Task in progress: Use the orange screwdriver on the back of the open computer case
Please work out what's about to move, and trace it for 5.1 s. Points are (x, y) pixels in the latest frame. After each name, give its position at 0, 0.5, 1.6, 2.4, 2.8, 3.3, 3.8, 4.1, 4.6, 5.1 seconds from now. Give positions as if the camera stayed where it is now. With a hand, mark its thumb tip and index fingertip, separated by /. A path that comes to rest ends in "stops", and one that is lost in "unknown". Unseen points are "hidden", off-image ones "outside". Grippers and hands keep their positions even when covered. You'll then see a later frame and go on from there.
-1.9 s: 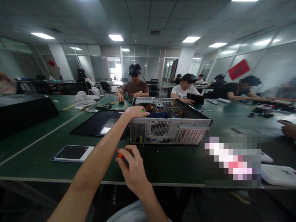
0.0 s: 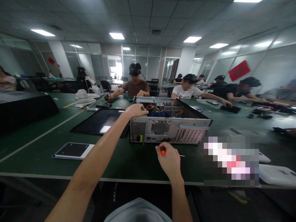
orange and black screwdriver: (164, 152) (161, 154) (155, 154) (156, 154) (157, 155) (174, 156) (175, 161) (168, 156) stops
left hand: (148, 112)/(144, 111) (148, 112)/(144, 111) (147, 147)/(147, 145) (148, 148)/(148, 149) (145, 146)/(146, 147) (145, 146)/(146, 146) (144, 145)/(146, 145) (146, 144)/(145, 145) (148, 146)/(146, 146) (149, 146)/(147, 146)
right hand: (158, 146)/(159, 151) (157, 151)/(154, 150) (152, 149)/(149, 144) (152, 151)/(149, 145) (153, 151)/(149, 147) (171, 154)/(168, 149) (170, 154)/(166, 153) (170, 156)/(162, 154) (174, 155)/(166, 154) (174, 154)/(171, 148)

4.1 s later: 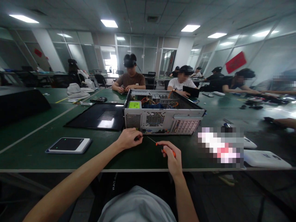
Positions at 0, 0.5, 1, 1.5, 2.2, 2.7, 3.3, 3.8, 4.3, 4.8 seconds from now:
orange and black screwdriver: (163, 146) (163, 146) (163, 145) (160, 146) (158, 144) (152, 150) (141, 154) stops
left hand: (141, 136)/(141, 137) (143, 137)/(142, 138) (144, 137)/(142, 137) (141, 133)/(142, 133) (140, 132)/(141, 131) (139, 137)/(139, 138) (138, 135)/(137, 137) (137, 133)/(138, 134) (135, 98)/(134, 97) (144, 106)/(138, 103)
right hand: (164, 146)/(157, 144) (168, 145)/(160, 144) (168, 144)/(165, 139) (164, 142)/(162, 141) (162, 144)/(159, 143) (153, 158)/(150, 148) (137, 166)/(137, 153) (136, 166)/(137, 153) (134, 169)/(137, 157) (137, 168)/(136, 158)

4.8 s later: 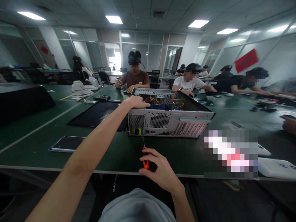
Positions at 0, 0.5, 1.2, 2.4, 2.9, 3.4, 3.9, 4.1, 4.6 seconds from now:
right hand: (140, 171)/(139, 161) (141, 165)/(144, 160) (139, 165)/(144, 155) (140, 166)/(137, 155) (141, 161)/(139, 152) (137, 168)/(141, 154) (137, 167)/(138, 155) (139, 169)/(139, 153) (141, 164)/(138, 156)

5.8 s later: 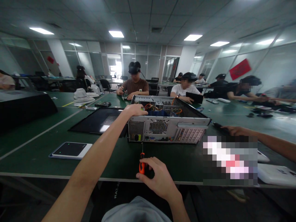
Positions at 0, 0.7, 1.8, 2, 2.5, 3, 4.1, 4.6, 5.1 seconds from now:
orange and black screwdriver: (142, 162) (145, 159) (146, 157) (149, 153) (148, 142) (149, 144) (148, 141) (147, 139) (147, 137)
left hand: (148, 113)/(143, 107) (148, 113)/(143, 108) (148, 113)/(143, 108) (147, 113)/(142, 108) (148, 113)/(142, 108) (148, 113)/(142, 108) (148, 113)/(142, 109) (129, 105)/(126, 98) (148, 122)/(145, 107)
right hand: (138, 175)/(139, 163) (141, 169)/(141, 160) (143, 168)/(143, 157) (145, 165)/(146, 152) (144, 151)/(146, 140) (144, 153)/(147, 142) (143, 150)/(149, 138) (141, 148)/(148, 139) (143, 145)/(147, 136)

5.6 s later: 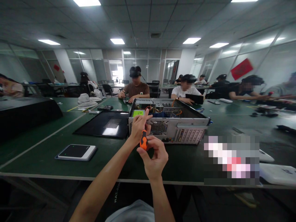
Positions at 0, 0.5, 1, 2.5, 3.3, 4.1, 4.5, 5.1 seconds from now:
left hand: (146, 122)/(151, 108) (147, 123)/(154, 119) stops
right hand: (139, 146)/(148, 142) (146, 147)/(147, 137) (141, 150)/(138, 142) (139, 149)/(139, 141) (146, 148)/(144, 139) (146, 149)/(141, 145) (147, 146)/(150, 141) (138, 153)/(139, 140)

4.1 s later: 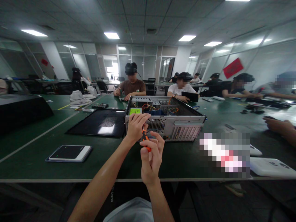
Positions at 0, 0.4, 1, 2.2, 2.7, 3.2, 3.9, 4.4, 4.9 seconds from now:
orange and black screwdriver: (147, 140) (147, 139) (142, 140) (141, 143) (138, 143) (140, 141) (143, 143) (151, 142) (155, 141)
left hand: (143, 122)/(151, 116) (143, 123)/(151, 116) (142, 122)/(151, 116) (141, 119)/(146, 115) (141, 118)/(142, 116) (137, 116)/(141, 115) (138, 115)/(135, 118) stops
right hand: (144, 148)/(139, 144) (145, 145)/(147, 140) (136, 153)/(137, 139) (135, 148)/(137, 139) (129, 151)/(139, 140) (139, 149)/(142, 140) (145, 151)/(149, 142) (151, 148)/(157, 141) (156, 146)/(162, 139)

